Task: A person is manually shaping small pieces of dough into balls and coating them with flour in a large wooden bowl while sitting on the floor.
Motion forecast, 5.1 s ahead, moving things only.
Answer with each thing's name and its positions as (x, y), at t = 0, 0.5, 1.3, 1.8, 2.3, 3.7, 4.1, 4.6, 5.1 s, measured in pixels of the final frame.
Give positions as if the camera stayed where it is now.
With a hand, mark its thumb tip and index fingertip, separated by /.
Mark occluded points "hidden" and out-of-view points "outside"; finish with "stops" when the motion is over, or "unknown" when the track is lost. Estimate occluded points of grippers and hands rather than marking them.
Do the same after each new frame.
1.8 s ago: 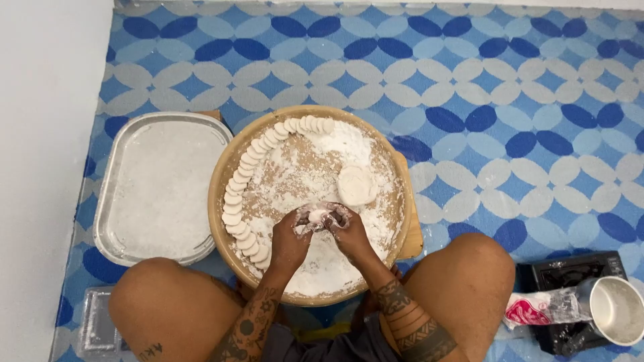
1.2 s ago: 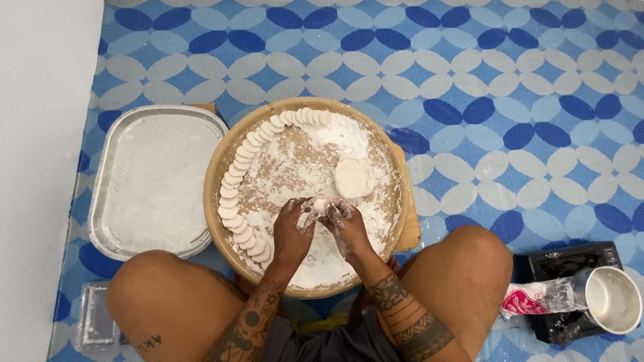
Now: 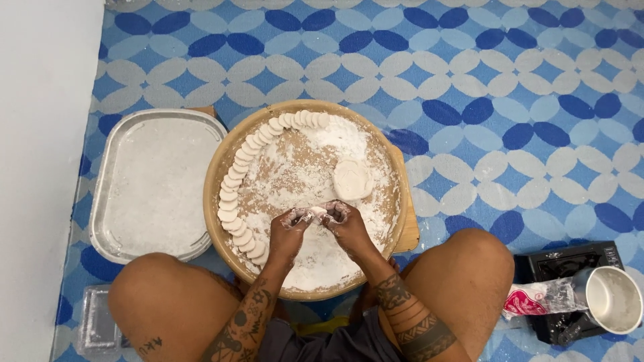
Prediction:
left hand: (311, 218)/(310, 215) (312, 219)/(313, 201) (305, 216)/(306, 209) (309, 218)/(306, 219) (308, 218)/(308, 216) (315, 219)/(311, 205) (312, 220)/(318, 213) (311, 223)/(315, 203) (309, 220)/(311, 205)
right hand: (316, 215)/(317, 205) (322, 207)/(321, 203) (321, 210)/(320, 198) (312, 219)/(312, 213) (315, 225)/(316, 213) (327, 204)/(322, 209) (322, 212)/(320, 210) stops

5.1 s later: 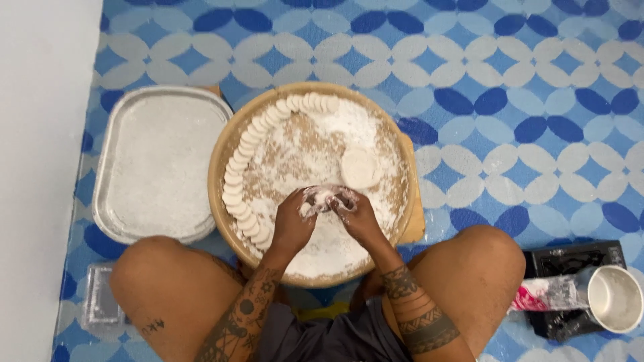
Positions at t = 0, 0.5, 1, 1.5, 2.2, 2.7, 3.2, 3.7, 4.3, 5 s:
left hand: (315, 208)/(319, 192) (318, 216)/(320, 197) (318, 214)/(320, 199) (315, 209)/(318, 188) (312, 213)/(313, 203) (313, 205)/(314, 199) (328, 216)/(320, 201) (318, 202)/(316, 192) (312, 202)/(316, 204) (314, 211)/(319, 201)
right hand: (327, 198)/(324, 193) (331, 202)/(329, 196) (332, 203)/(329, 195) (332, 193)/(330, 189) (321, 202)/(324, 187) (326, 198)/(326, 189) (333, 192)/(334, 182) (331, 193)/(331, 187) (327, 197)/(325, 199) (329, 202)/(330, 203)

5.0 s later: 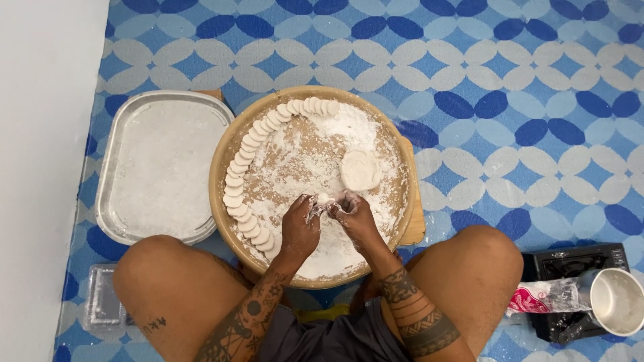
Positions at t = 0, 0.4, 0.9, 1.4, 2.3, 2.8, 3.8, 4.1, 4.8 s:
left hand: (314, 213)/(319, 202) (314, 216)/(317, 213) (321, 215)/(322, 207) (334, 213)/(327, 196) (319, 212)/(323, 203) (326, 211)/(326, 195) (321, 207)/(326, 196) (325, 205)/(323, 194) (313, 197)/(319, 204)
right hand: (329, 204)/(330, 204) (329, 206)/(328, 203) (332, 199)/(334, 203) (345, 190)/(340, 193) (333, 199)/(334, 201) (341, 198)/(340, 192) (336, 197)/(335, 199) (328, 202)/(331, 189) (336, 191)/(322, 195)

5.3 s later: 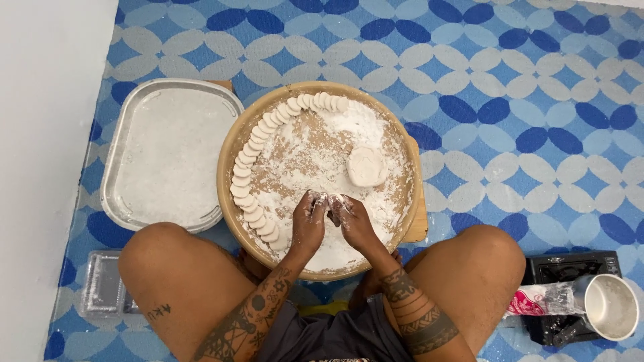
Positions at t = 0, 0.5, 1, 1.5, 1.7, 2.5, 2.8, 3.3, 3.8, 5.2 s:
left hand: (323, 197)/(327, 204) (334, 200)/(336, 206) (332, 199)/(330, 202) (326, 189)/(324, 202) (326, 192)/(328, 198) (327, 197)/(328, 191) (329, 206)/(332, 199) (329, 201)/(328, 191) (331, 201)/(329, 196) (335, 202)/(335, 191)
right hand: (332, 199)/(332, 220) (345, 195)/(341, 216) (335, 207)/(333, 215) (329, 210)/(333, 221) (334, 206)/(337, 211) (342, 191)/(339, 191) (340, 194)/(338, 192) (345, 192)/(342, 188) (338, 193)/(340, 185) (342, 188)/(342, 185)

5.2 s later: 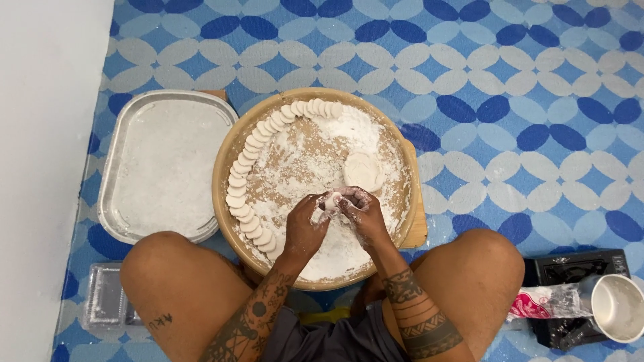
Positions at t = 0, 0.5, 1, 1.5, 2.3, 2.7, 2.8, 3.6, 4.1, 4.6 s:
small white dough piece: (332, 201) (329, 194) (332, 136) (345, 103) (348, 113) stops
rounded chunk of dough: hidden hidden hidden (352, 214) (349, 214) (345, 230) (344, 230) (373, 177) hidden hidden
small white dough piece: hidden hidden hidden hidden hidden hidden hidden (315, 191) (321, 194) (336, 208)
left hand: (331, 210)/(331, 199) (329, 204)/(320, 189) (331, 149)/(324, 145) (333, 111)/(315, 95) (330, 230)/(337, 201) (327, 240)/(330, 222) (327, 243)/(328, 225) (308, 185)/(321, 189) (314, 204)/(320, 187) (330, 224)/(330, 208)
right hand: (338, 196)/(338, 192) (333, 196)/(331, 190) (355, 193)/(357, 190) (361, 230)/(363, 210) (342, 222)/(335, 210) (338, 241)/(335, 223) (338, 242)/(335, 224) (371, 180)/(382, 169) (331, 190)/(325, 189) (345, 207)/(341, 199)

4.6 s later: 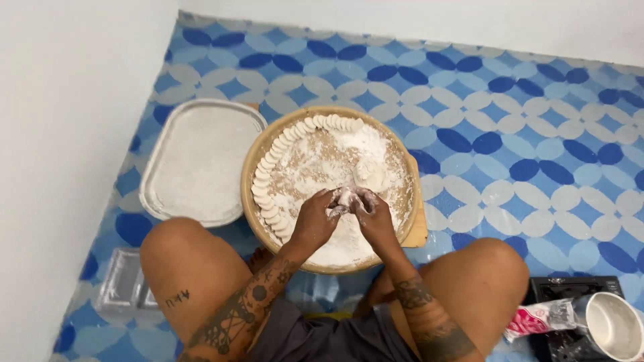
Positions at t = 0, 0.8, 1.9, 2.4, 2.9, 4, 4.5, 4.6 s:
small white dough piece: (345, 198) (357, 194) (352, 192) (358, 193) (354, 188) (347, 195) (353, 188) (353, 189)
left hand: (340, 210)/(340, 198) (351, 204)/(353, 192) (342, 206)/(344, 196) (347, 202)/(343, 194) (346, 200)/(347, 183) (336, 202)/(344, 200) (339, 205)/(342, 191) (342, 199)/(337, 175)
right hand: (353, 196)/(349, 192) (361, 198)/(358, 189) (353, 198)/(357, 189) (357, 191)/(355, 189) (358, 189)/(359, 189) (350, 201)/(350, 188) (358, 191)/(358, 179) (359, 191)/(361, 182)

